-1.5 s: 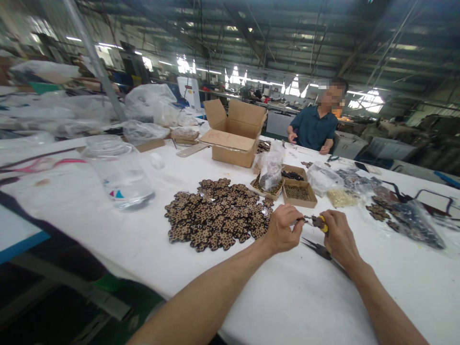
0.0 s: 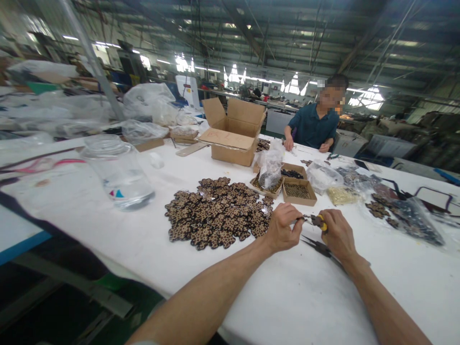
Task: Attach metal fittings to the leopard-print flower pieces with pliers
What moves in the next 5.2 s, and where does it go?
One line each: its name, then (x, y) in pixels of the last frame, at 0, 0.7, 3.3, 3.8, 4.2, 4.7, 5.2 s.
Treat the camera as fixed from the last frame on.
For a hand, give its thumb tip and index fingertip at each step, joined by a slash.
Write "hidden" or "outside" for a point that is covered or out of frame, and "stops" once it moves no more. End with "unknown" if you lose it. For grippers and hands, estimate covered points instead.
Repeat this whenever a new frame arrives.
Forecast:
yellow and black handled pliers: (321, 223) (320, 223) hidden outside stops
small metal fitting: (303, 218) (302, 218) hidden hidden hidden (313, 213) (311, 210)
left hand: (304, 221)/(305, 223) (304, 221)/(304, 223) (308, 223)/(310, 222) (304, 216)/(308, 213) (297, 214)/(301, 212) (314, 213)/(313, 215) (313, 211)/(310, 214)

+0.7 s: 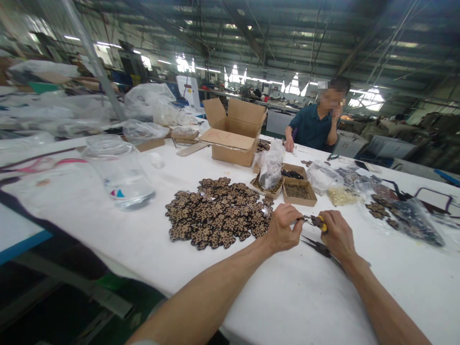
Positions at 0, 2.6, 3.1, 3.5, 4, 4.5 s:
yellow and black handled pliers: (321, 223) hidden outside stops
small metal fitting: (303, 218) hidden hidden hidden (313, 214) (311, 210)
left hand: (304, 221)/(305, 224) (308, 223)/(310, 222) (304, 216)/(308, 213) (297, 214)/(301, 212) (314, 213)/(313, 215) (313, 212)/(310, 214)

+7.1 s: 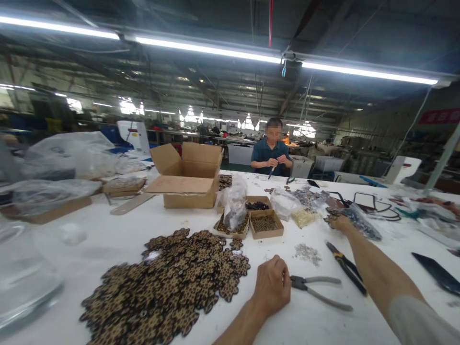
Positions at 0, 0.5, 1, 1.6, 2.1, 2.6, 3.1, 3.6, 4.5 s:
leopard-print flower piece: hidden hidden (331, 225) (301, 260) (303, 263) (302, 269) (298, 266) (292, 262) (296, 266)
left hand: (284, 274)/(287, 276) (286, 270)/(289, 271) (290, 265)/(290, 269) (304, 263)/(300, 265) (302, 260)/(299, 262) (301, 265)/(301, 267) (302, 269)/(292, 251) (299, 261)/(292, 257) (304, 268)/(295, 261)

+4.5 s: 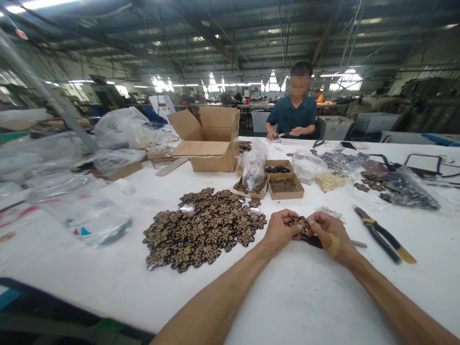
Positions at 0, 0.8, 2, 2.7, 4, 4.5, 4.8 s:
left hand: (308, 227)/(299, 220) (302, 225)/(302, 222) (304, 227)/(306, 225) (305, 230)/(307, 228) stops
right hand: (308, 220)/(309, 225) (308, 223)/(310, 228) (310, 227)/(312, 231) (312, 228)/(312, 234) (309, 225)/(312, 234) (310, 226)/(312, 229) (309, 230)/(313, 235)

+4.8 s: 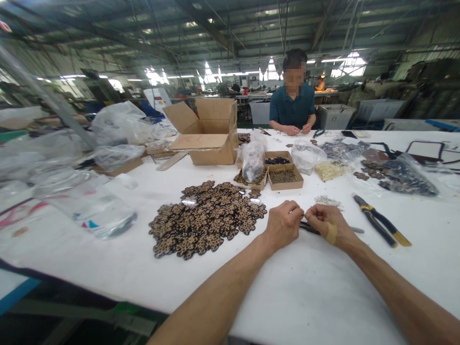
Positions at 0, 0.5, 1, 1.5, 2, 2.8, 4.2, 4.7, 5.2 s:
leopard-print flower piece: (301, 215) (301, 215) (298, 208) (288, 209) (290, 209) (291, 211) (300, 219) stops
left hand: (301, 217)/(304, 218) (302, 214)/(305, 216) (299, 208)/(301, 209) (290, 208)/(292, 209) (291, 209)/(293, 209) (294, 212)/(296, 213) (298, 220)/(300, 222) stops
right hand: (305, 217)/(309, 221) (305, 211)/(308, 220) (321, 203)/(321, 205) (342, 216)/(344, 220) (342, 215)/(344, 219) (340, 214)/(340, 216) (305, 219)/(309, 224) stops

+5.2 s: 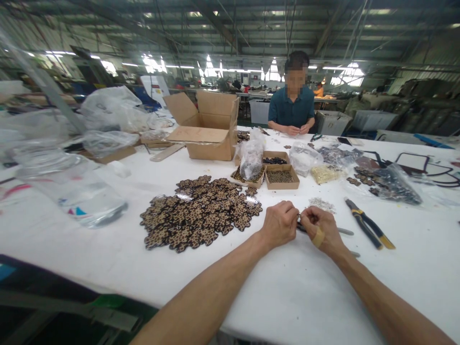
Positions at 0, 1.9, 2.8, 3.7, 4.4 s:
yellow and black handled pliers: (364, 220) hidden (319, 215) (318, 213) (333, 203)
leopard-print flower piece: (298, 218) (286, 211) (300, 217) hidden hidden
left hand: (297, 217)/(299, 218) (289, 210)/(291, 210) (297, 221)/(299, 222) (299, 219)/(300, 220) (292, 212)/(293, 213)

